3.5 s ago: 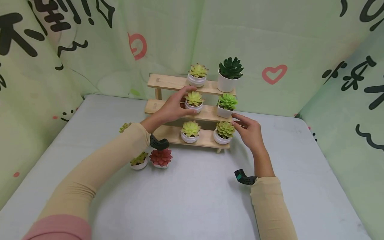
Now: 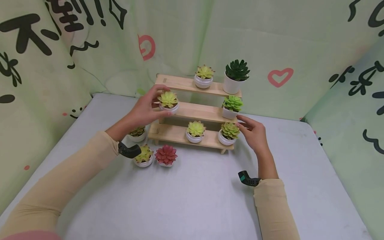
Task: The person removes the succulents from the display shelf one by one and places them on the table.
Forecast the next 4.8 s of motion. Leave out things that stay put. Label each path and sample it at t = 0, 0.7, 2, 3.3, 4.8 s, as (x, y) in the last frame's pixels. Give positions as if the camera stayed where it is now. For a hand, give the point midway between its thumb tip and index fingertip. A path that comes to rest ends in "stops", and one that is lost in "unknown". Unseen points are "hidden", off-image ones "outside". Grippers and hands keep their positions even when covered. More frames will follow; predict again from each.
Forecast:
yellow-green succulent in round white pot: (169, 103) (158, 102) (143, 103) (141, 109) (145, 116)
left hand: (176, 102) (166, 102) (152, 103) (150, 108) (153, 109)

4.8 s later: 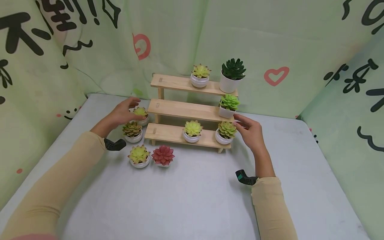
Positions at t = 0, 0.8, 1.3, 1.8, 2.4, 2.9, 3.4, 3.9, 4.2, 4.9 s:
yellow-green succulent in round white pot: (192, 131) (192, 131) (192, 131) (192, 131) (192, 131) (192, 131) (192, 132) (193, 132) (196, 138) (200, 158)
left hand: (150, 109) (149, 107) (155, 110) (170, 118) (188, 125) (197, 129) (201, 130) (201, 131) (203, 138) (207, 157)

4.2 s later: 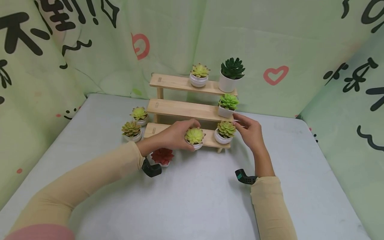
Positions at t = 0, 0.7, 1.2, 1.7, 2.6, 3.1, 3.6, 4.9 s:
yellow-green succulent in round white pot: (195, 138) (199, 157) (197, 164) stops
left hand: (203, 137) (206, 157) (205, 163) (205, 162) (208, 133) (202, 114) (199, 97) (205, 76)

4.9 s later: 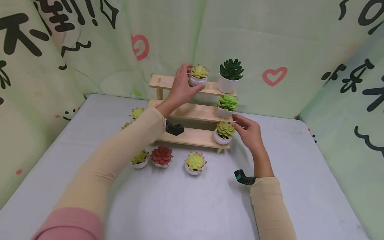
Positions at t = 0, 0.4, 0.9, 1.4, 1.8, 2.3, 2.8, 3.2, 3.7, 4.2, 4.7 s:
red-tipped yellow succulent in round white pot: (199, 75) (199, 75) (198, 75) (194, 81) (188, 86) (178, 93) (165, 99) (154, 105) (139, 114) (122, 124) (115, 137)
left hand: (204, 76) (205, 75) (204, 75) (200, 81) (194, 86) (185, 92) (172, 97) (161, 102) (147, 111) (130, 121) (124, 135)

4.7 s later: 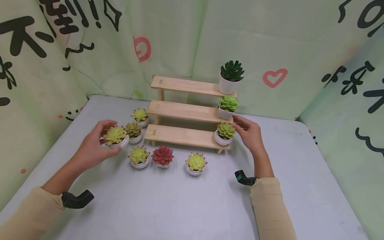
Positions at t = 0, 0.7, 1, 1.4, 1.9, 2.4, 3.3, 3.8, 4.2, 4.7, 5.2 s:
red-tipped yellow succulent in round white pot: (116, 137) (120, 152) stops
bright green succulent in square white pot: (227, 107) (227, 107) (227, 107) (227, 107) (227, 107) (227, 107) (227, 107) (227, 107) (227, 107) (230, 108) (241, 111)
left hand: (126, 135) (129, 148) (129, 149) (129, 140) (137, 117) (151, 108) (164, 106) stops

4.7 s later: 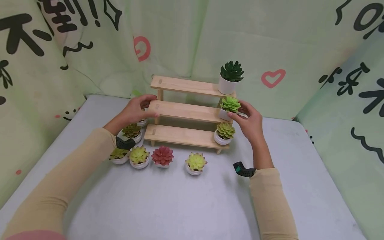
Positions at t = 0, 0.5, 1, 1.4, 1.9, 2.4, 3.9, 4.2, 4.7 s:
bright green succulent in square white pot: (229, 108) (241, 111) (245, 114) (245, 118) (244, 122) (243, 124) (239, 130) stops
right hand: (237, 106) (248, 109) (252, 112) (252, 116) (250, 122) (249, 124) (245, 125) (246, 120) (247, 111)

